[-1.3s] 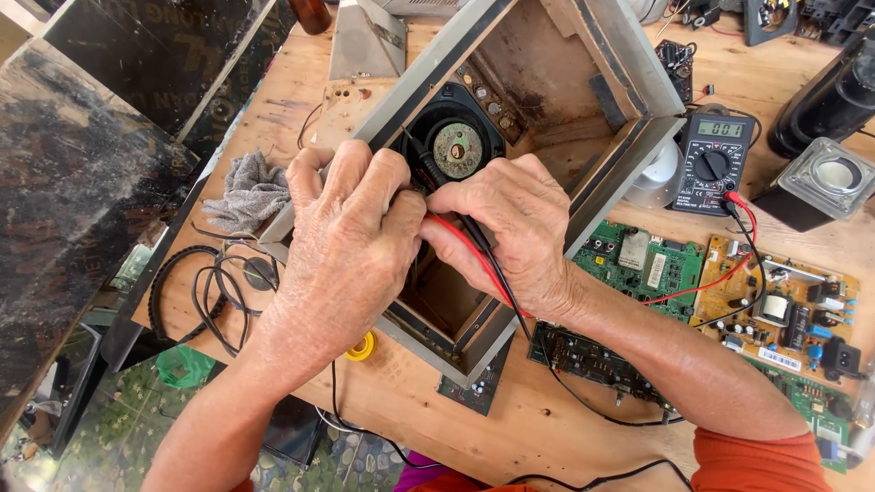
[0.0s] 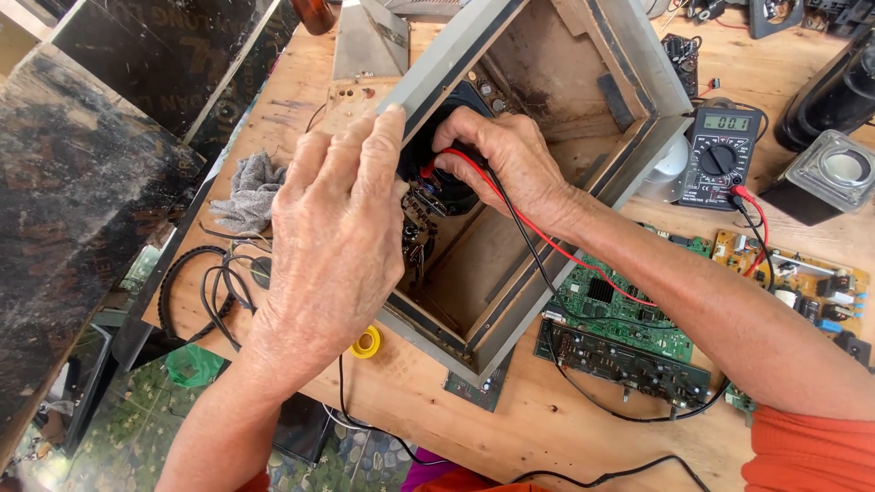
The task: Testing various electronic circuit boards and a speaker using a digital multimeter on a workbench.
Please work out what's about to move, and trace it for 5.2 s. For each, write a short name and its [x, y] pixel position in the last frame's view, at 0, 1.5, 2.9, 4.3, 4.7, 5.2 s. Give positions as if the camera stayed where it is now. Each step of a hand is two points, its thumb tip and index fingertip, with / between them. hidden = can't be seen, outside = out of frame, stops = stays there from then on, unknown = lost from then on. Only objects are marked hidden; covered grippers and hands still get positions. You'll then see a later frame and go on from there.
red multimeter probe: [429, 168] [420, 181] [421, 184] [426, 181] [427, 180] [431, 176]
black multimeter probe: [462, 154] [454, 163] stops
left hand: [389, 170]/[394, 110] [382, 171]/[403, 129] [394, 177]/[409, 142] [401, 181]/[416, 147] [396, 182]/[414, 148] [404, 184]/[416, 147]
right hand: [436, 155]/[443, 152] [423, 170]/[432, 164] [421, 179]/[436, 168] [420, 184]/[423, 177] stops

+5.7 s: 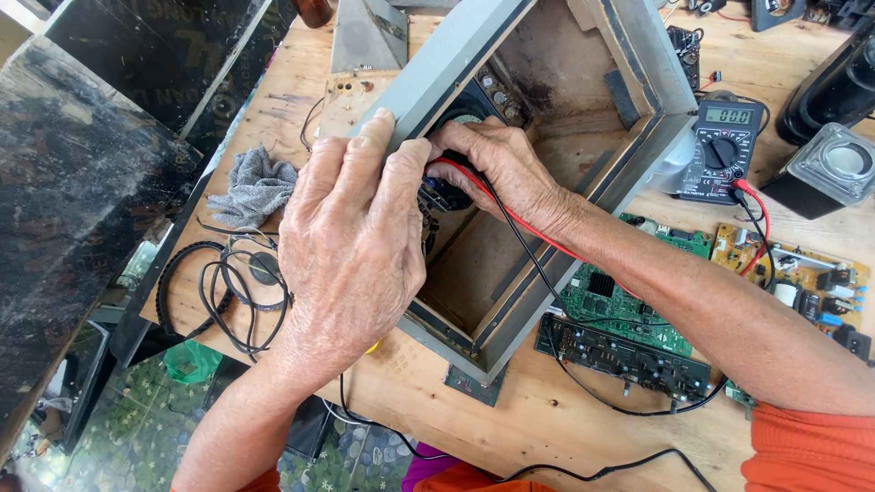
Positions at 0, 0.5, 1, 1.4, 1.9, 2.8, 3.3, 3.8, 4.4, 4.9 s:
red multimeter probe: [433, 164] [436, 163] [437, 162] [437, 175] [434, 178] [433, 193] [431, 207] [436, 200] [439, 193] [444, 191]
black multimeter probe: [453, 157] [454, 157] [462, 158] [457, 171] [454, 173] [450, 185] [451, 188] [453, 191] [455, 185] [459, 186]
left hand: [403, 179]/[419, 141] [405, 176]/[420, 141] [405, 180]/[418, 141] [408, 183]/[420, 144] [411, 182]/[420, 145] [413, 180]/[420, 148] [412, 186]/[422, 147] stops
right hand: [423, 171]/[428, 160] [424, 166]/[432, 161] [426, 168]/[437, 159] [428, 176]/[438, 168] [423, 184]/[429, 176] [429, 195]/[425, 183] [425, 203]/[423, 184] [426, 209]/[422, 185] [428, 199]/[425, 178] [438, 192]/[443, 184]

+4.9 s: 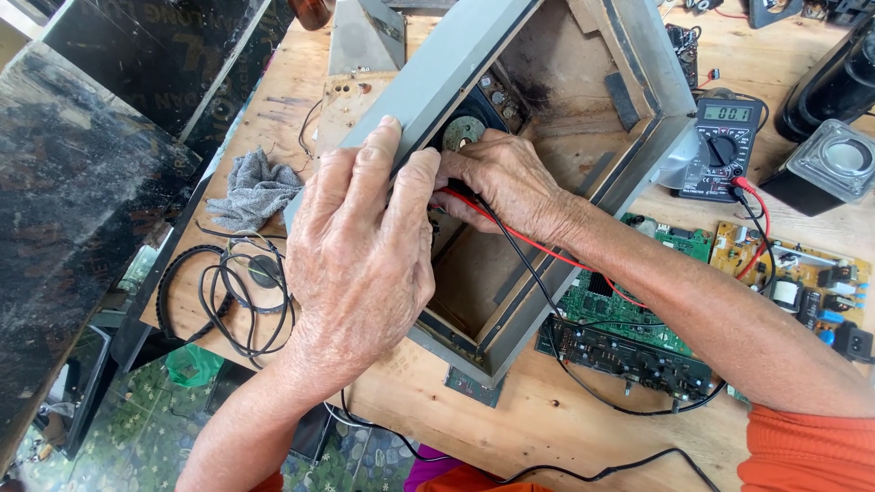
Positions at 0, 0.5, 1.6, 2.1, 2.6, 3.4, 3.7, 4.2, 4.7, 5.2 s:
red multimeter probe: [442, 193] [442, 200] [437, 195] [432, 213] stops
black multimeter probe: [457, 187] [454, 195] [455, 189] [443, 206] [445, 201] [444, 206] [443, 205] [445, 203] stops
right hand: [436, 194]/[440, 185] [435, 201]/[435, 187] [419, 210]/[412, 191] [412, 225]/[388, 196] [414, 224]/[394, 195] [418, 231]/[400, 209] [415, 230]/[400, 208] [416, 223]/[408, 204] stops

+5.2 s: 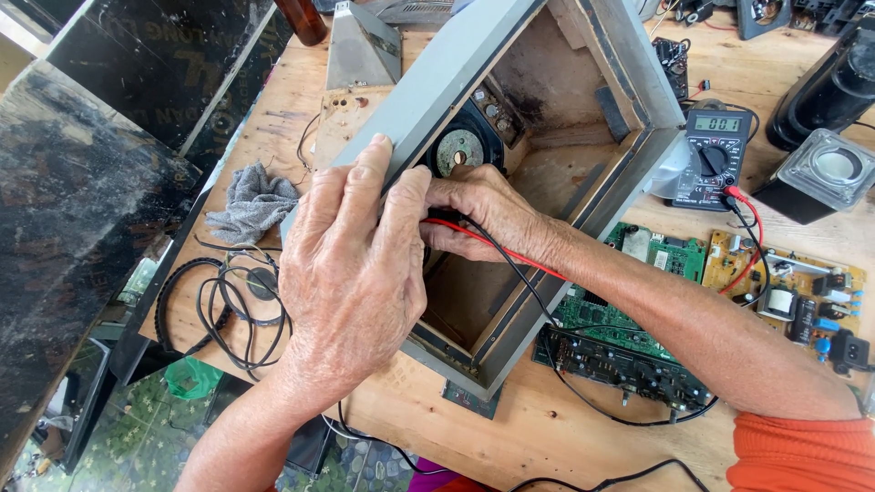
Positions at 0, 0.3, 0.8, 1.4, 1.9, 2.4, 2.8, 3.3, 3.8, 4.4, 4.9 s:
red multimeter probe: [428, 221] [430, 218] [425, 222] [429, 201] [429, 211] [431, 211] [432, 199] [433, 199] [436, 190] [440, 179] [441, 179]
black multimeter probe: [443, 215] [447, 212] [443, 216] [449, 202] [449, 213] [451, 214] [451, 202] [450, 202] [455, 196] [460, 186] [461, 186]
right hand: [410, 237]/[402, 217] [411, 238]/[405, 217] [408, 236]/[398, 218] [414, 221]/[402, 199] [408, 228]/[396, 215] [410, 221]/[397, 207] [417, 206]/[413, 204] [414, 206]/[412, 204] [418, 199]/[422, 202] [429, 182]/[426, 178] [425, 186]/[421, 181]

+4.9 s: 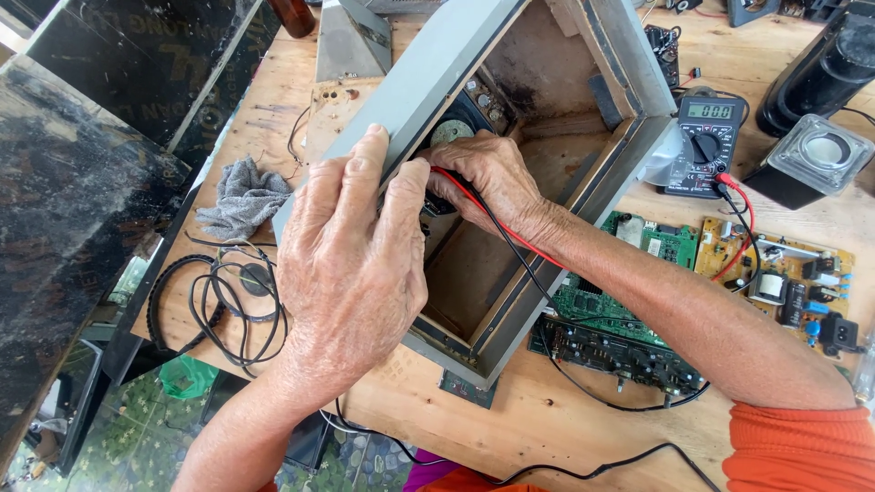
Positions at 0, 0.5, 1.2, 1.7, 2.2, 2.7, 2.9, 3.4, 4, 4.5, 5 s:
grey wooden speaker cabinet: [481, 171] [481, 171] [482, 171] [482, 172] [482, 172] [475, 172] [462, 168] [415, 146] [385, 136] [367, 136] [367, 136]
red multimeter probe: [435, 169] [435, 170] [431, 198] [438, 202] [436, 195] [487, 207] [500, 191] [470, 163] [436, 144] [413, 88] [629, 238]
black multimeter probe: [455, 176] [455, 177] [461, 163] [463, 170] [466, 163] [502, 187] [537, 173] [479, 133] [428, 105] [450, 61] [659, 228]
left hand: [400, 197]/[416, 162] [399, 196]/[415, 163] [399, 198]/[418, 165] [403, 197]/[419, 166] [403, 199]/[420, 168] [396, 190]/[407, 154] [382, 161]/[376, 137] [300, 132]/[307, 110] [271, 125]/[283, 109] [284, 119]/[272, 81] [622, 268]/[649, 254]
right hand: [419, 176]/[415, 171] [416, 179]/[412, 171] [427, 164]/[427, 171] [427, 178]/[429, 171] [425, 166]/[428, 162] [471, 191]/[477, 190] [498, 175]/[493, 171] [445, 139]/[457, 137] [408, 113]/[421, 114] [426, 63]/[417, 47] [646, 241]/[678, 212]

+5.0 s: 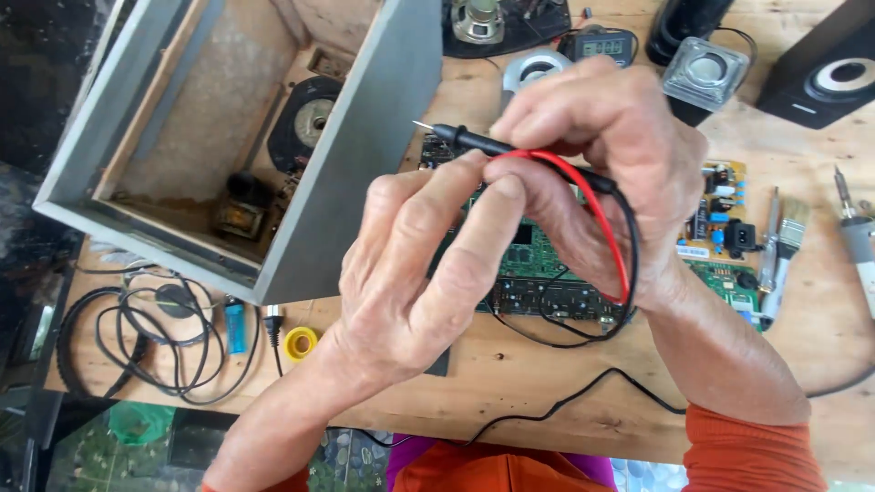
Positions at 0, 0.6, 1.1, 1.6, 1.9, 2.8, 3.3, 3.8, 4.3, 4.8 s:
red multimeter probe: [489, 169] [588, 188] [562, 184] [576, 187] [581, 187] [586, 199] [545, 215] [512, 250] [495, 273] [491, 272]
black multimeter probe: [513, 153] [684, 197] [866, 133] [732, 175] [700, 186] [763, 197] [750, 223] [704, 258] [653, 274] [678, 273]
left hand: [496, 203]/[507, 181] [585, 199]/[591, 197] [544, 186]/[543, 179] [555, 194]/[557, 187] [562, 192]/[566, 186] [571, 205]/[577, 199] [526, 225]/[533, 214] [503, 269]/[506, 260] [484, 293]/[482, 286] [481, 284]/[479, 279]
right hand: [499, 168]/[530, 133] [686, 208]/[698, 185] outside [742, 175]/[743, 167] [699, 186]/[702, 175] [777, 182]/[759, 192] [805, 188]/[767, 212] [747, 208]/[722, 225] [659, 253]/[651, 260] [683, 246]/[671, 257]

